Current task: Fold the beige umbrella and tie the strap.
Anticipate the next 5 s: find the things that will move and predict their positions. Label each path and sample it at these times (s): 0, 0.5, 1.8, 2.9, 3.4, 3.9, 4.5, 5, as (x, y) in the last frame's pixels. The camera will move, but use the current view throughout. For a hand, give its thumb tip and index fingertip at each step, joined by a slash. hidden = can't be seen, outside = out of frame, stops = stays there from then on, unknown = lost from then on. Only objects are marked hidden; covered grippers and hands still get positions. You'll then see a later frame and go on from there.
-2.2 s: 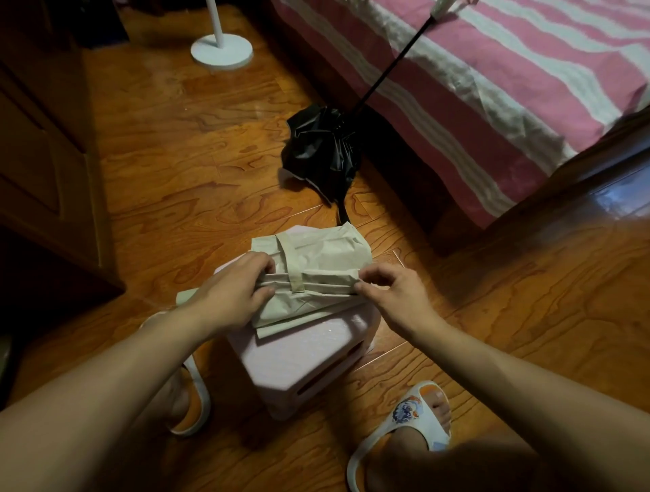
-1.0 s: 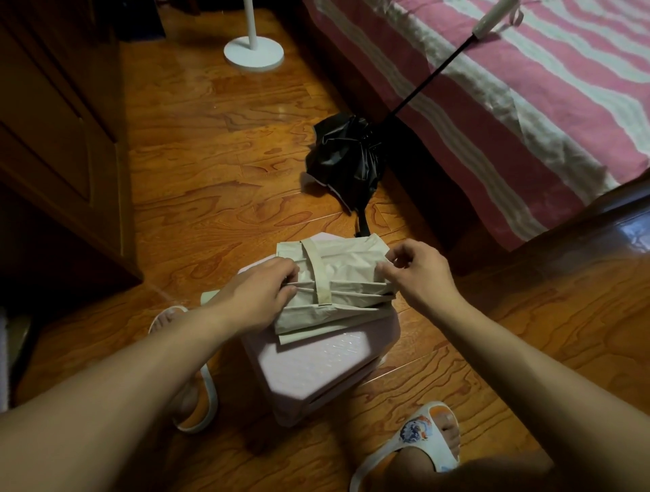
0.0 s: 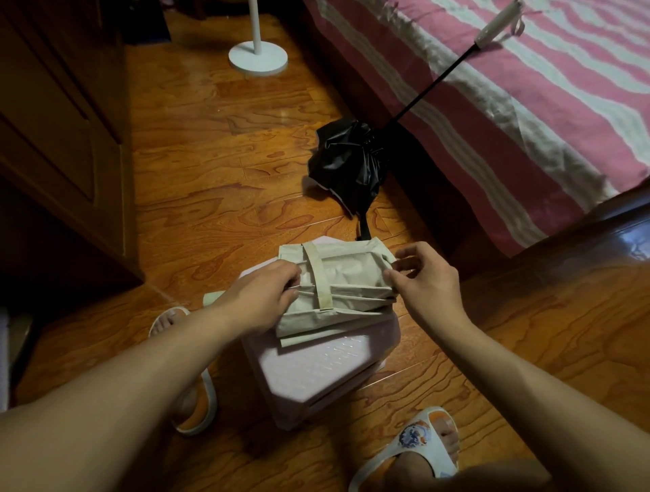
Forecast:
beige folding umbrella: (326, 289) (327, 289) (310, 289) (317, 317) (338, 306) (348, 306) stops
left hand: (300, 288)/(296, 287) (299, 289)/(296, 288) (245, 305)/(252, 289) (248, 320)/(265, 286) (328, 311)/(342, 282) (327, 312)/(349, 281) (330, 305)/(350, 273) (329, 307)/(348, 276)
right hand: (385, 269)/(394, 254) (391, 274)/(393, 260) (328, 260)/(334, 256) (339, 276)/(345, 278) (422, 265)/(416, 264) (386, 320)/(395, 318) (387, 312)/(394, 314) (386, 323)/(392, 322)

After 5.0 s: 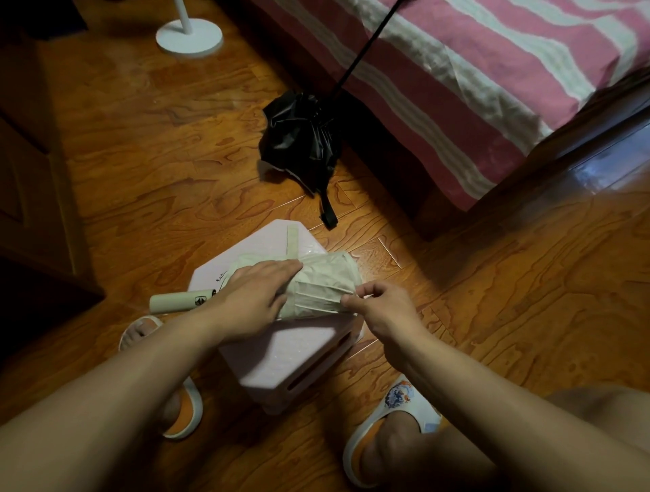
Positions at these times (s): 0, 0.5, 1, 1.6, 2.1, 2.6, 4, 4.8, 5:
beige folding umbrella: (301, 287) (301, 287) (301, 289) (298, 291) (299, 288) (299, 286) (263, 291) (271, 324) (267, 313)
left hand: (286, 291)/(302, 256) (287, 292)/(301, 256) (286, 299)/(299, 264) (285, 296)/(301, 259) (286, 295)/(301, 259) (286, 292)/(299, 255) (198, 312)/(199, 303) (203, 338)/(210, 308) (199, 340)/(188, 323)
right hand: (343, 297)/(350, 295) (374, 258)/(372, 260) (336, 273)/(343, 264) (328, 265)/(333, 266) (336, 279)/(342, 258) (342, 265)/(343, 246) (266, 276)/(269, 264) (280, 281)/(293, 298) (286, 294)/(283, 298)

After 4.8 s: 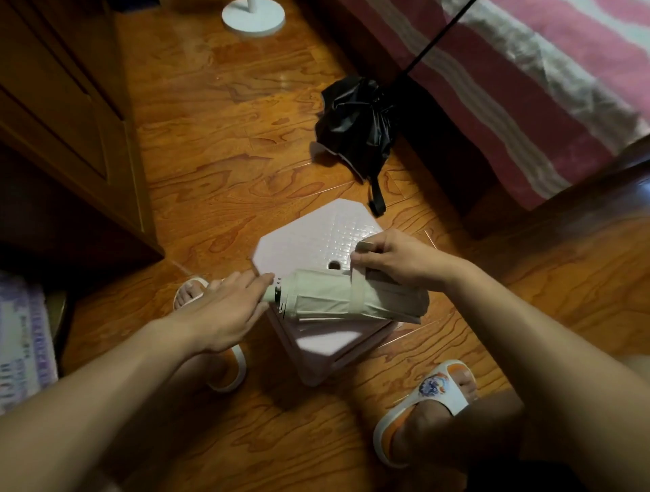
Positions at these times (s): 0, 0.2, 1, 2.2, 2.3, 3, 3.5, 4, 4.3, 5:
beige folding umbrella: (335, 295) (335, 284) (333, 295) (338, 287) (338, 288) (336, 283) (336, 276) (364, 261) (356, 256) (352, 258)
left hand: (270, 300)/(275, 274) (266, 301)/(260, 283) (269, 305)/(266, 288) (290, 307)/(283, 297) (291, 308)/(282, 299) (291, 296)/(288, 283) (299, 282)/(309, 244) (355, 292)/(364, 232) (346, 277)/(347, 222) (344, 274)/(347, 225)
right hand: (351, 254)/(360, 272) (357, 267)/(355, 270) (369, 312)/(363, 309) (363, 270)/(364, 269) (364, 265)/(368, 266) (349, 268)/(363, 263) (433, 256)/(423, 243) (427, 240)/(428, 234) (420, 264)/(418, 263) (408, 263)/(414, 263)

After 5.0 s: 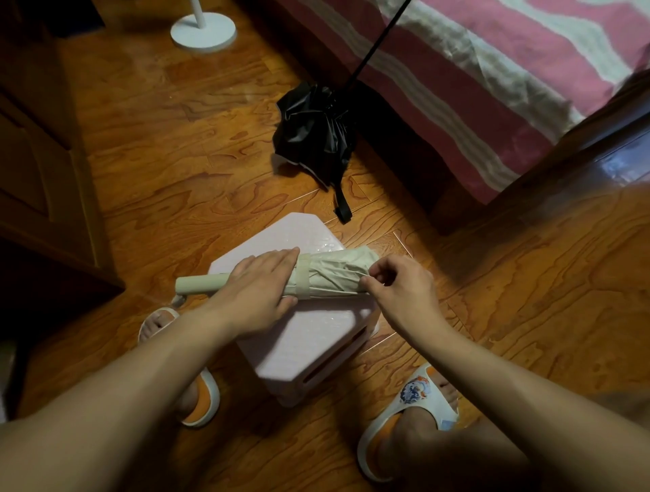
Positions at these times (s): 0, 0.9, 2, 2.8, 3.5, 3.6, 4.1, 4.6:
beige folding umbrella: (304, 276) (304, 274) (297, 279) (297, 280) (299, 281) (299, 282) (300, 296) (289, 299)
left hand: (299, 292)/(297, 241) (299, 293)/(297, 243) (265, 269)/(270, 263) (267, 262)/(265, 269) (269, 259)/(272, 263) (270, 258)/(269, 268) (271, 279)/(244, 294) (258, 297)/(244, 276)
right hand: (360, 275)/(366, 274) (365, 264)/(368, 264) (362, 273)/(364, 263) (362, 268)/(368, 272) (363, 263)/(364, 250) (361, 263)/(364, 254) (358, 273)/(362, 258) (352, 292)/(353, 267)

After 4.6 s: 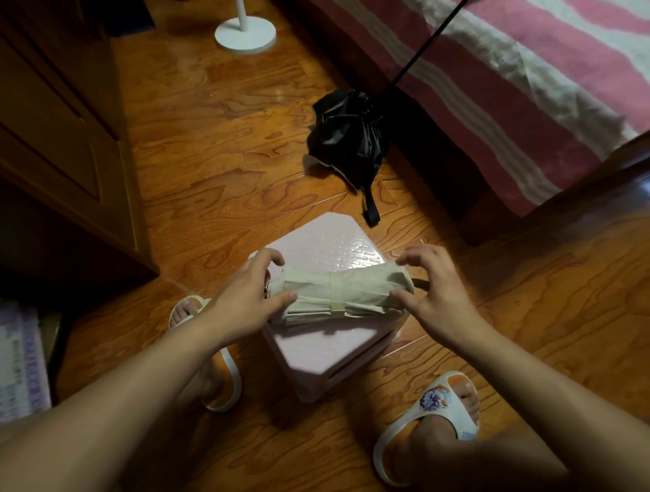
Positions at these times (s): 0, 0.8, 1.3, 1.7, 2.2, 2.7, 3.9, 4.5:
beige folding umbrella: (327, 294) (325, 286) (326, 282) (326, 281) (326, 281) (326, 282) (326, 278) (331, 311)
left hand: (297, 290)/(284, 269) (292, 302)/(271, 267) (291, 279)/(289, 281) (291, 277)/(288, 281) (291, 278)/(289, 282) (291, 278)/(288, 281) (292, 265)/(301, 245) (311, 327)/(308, 284)
right hand: (388, 292)/(392, 267) (392, 295)/(398, 278) (392, 287)/(393, 280) (392, 283)/(391, 271) (404, 269)/(401, 273) (393, 269)/(397, 270) (358, 271)/(365, 245) (372, 321)/(374, 290)

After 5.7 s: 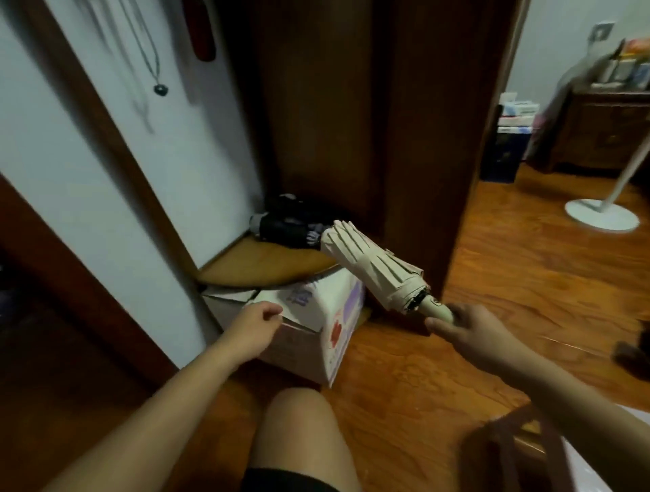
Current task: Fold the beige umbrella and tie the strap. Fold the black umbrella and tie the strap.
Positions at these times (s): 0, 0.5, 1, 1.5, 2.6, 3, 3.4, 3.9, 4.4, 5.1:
beige folding umbrella: (381, 271) (274, 245) (269, 238) hidden hidden hidden hidden hidden hidden hidden
black folding umbrella: (644, 345) (644, 345) (644, 345) (644, 345) outside outside outside outside outside outside
left hand: (281, 314)/(283, 308) (244, 301)/(250, 273) (242, 300)/(248, 280) outside outside outside outside outside outside outside
right hand: (426, 321)/(437, 330) (309, 256)/(314, 250) (310, 244)/(318, 227) outside outside outside unknown

